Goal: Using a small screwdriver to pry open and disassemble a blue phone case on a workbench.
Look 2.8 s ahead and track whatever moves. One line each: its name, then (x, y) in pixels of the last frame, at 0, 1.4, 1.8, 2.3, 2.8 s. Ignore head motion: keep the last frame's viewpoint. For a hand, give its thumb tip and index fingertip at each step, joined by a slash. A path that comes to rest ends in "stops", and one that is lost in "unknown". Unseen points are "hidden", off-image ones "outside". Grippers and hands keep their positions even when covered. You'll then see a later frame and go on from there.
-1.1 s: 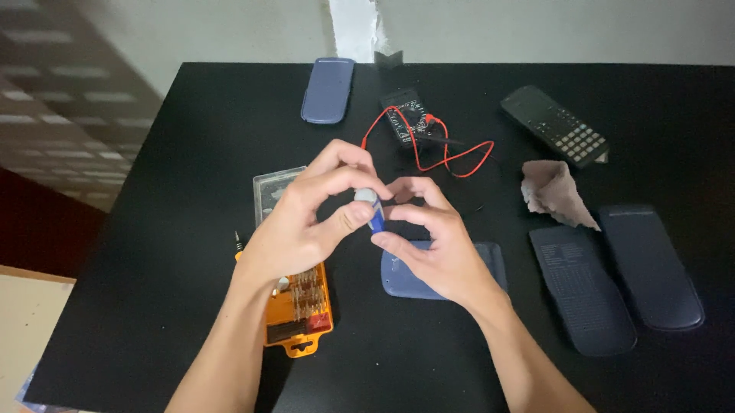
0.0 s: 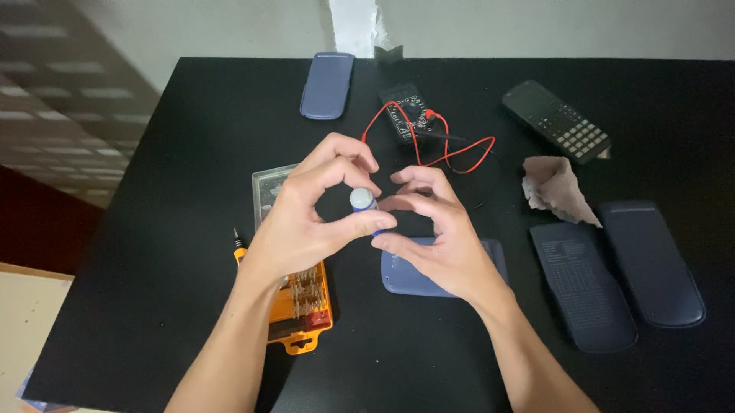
small blue screwdriver with grey cap: (371, 217) (372, 210) (362, 203) (365, 204) (367, 205)
left hand: (391, 220)/(373, 205) (391, 228)/(383, 186) (369, 194)/(364, 177) (373, 194)/(366, 173) (378, 197)/(371, 175)
right hand: (374, 242)/(377, 212) (377, 232)/(376, 218) (381, 228)/(373, 210) stops

